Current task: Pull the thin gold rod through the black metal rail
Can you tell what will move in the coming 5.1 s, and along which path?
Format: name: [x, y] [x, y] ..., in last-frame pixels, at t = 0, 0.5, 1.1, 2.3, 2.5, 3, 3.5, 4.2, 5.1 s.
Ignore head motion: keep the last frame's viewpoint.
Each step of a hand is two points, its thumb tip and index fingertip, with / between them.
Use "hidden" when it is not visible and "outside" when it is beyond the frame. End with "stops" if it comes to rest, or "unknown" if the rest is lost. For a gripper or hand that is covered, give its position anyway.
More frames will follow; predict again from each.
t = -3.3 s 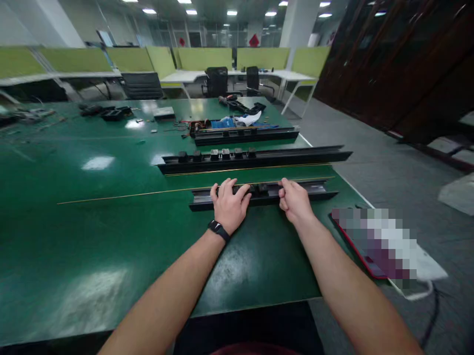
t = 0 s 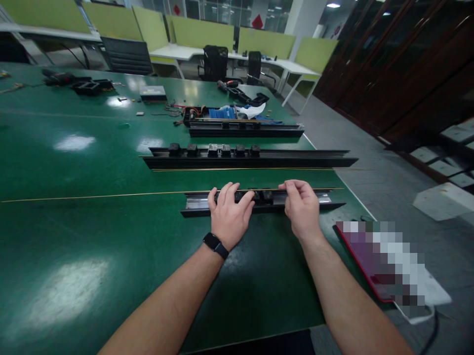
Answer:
thin gold rod: [176, 192] [180, 191] [179, 192] [189, 189] [190, 189] [193, 189] [195, 189] stops
right hand: [291, 181]/[290, 185] [286, 183]/[283, 192] [289, 182]/[288, 189] stops

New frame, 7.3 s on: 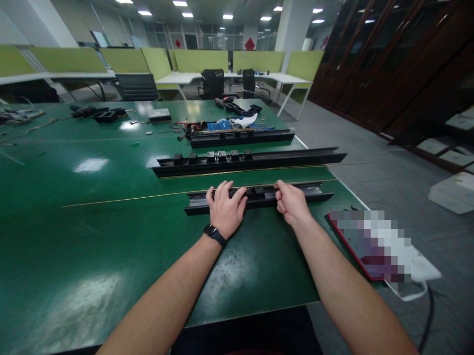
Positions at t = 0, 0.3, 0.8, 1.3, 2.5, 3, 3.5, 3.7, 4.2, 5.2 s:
left hand: [245, 198]/[246, 191] [244, 198]/[246, 191] [244, 198]/[246, 190] [245, 198]/[245, 191] [248, 198]/[241, 180] stops

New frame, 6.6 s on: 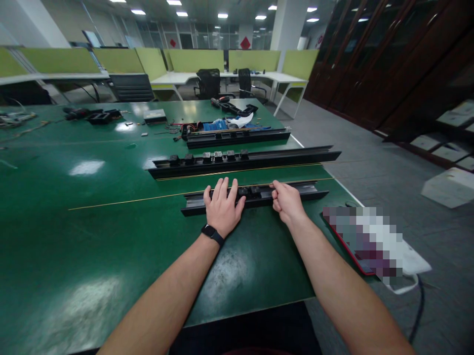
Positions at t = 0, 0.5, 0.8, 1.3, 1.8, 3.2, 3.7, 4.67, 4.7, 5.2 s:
thin gold rod: [205, 191] [207, 191] [208, 191] [211, 191] [212, 190] [217, 190] stops

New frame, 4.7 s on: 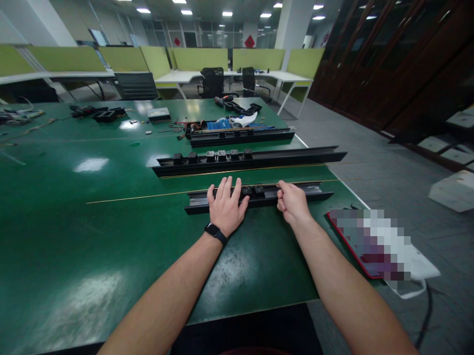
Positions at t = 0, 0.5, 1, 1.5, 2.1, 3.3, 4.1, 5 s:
thin gold rod: [223, 188] [222, 188] [224, 188] [224, 188] [227, 188] [232, 187] stops

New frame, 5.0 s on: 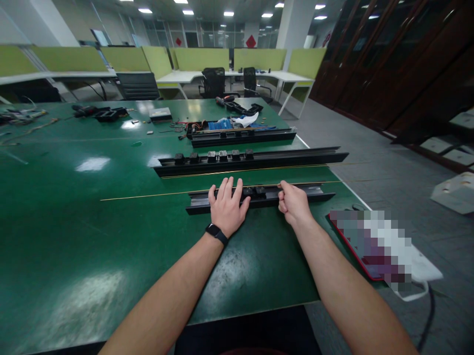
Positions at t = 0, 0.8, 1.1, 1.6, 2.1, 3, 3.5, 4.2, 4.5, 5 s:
thin gold rod: [236, 187] [236, 188] [239, 187] [238, 187] [239, 187] [241, 187] [244, 187] [245, 187] stops

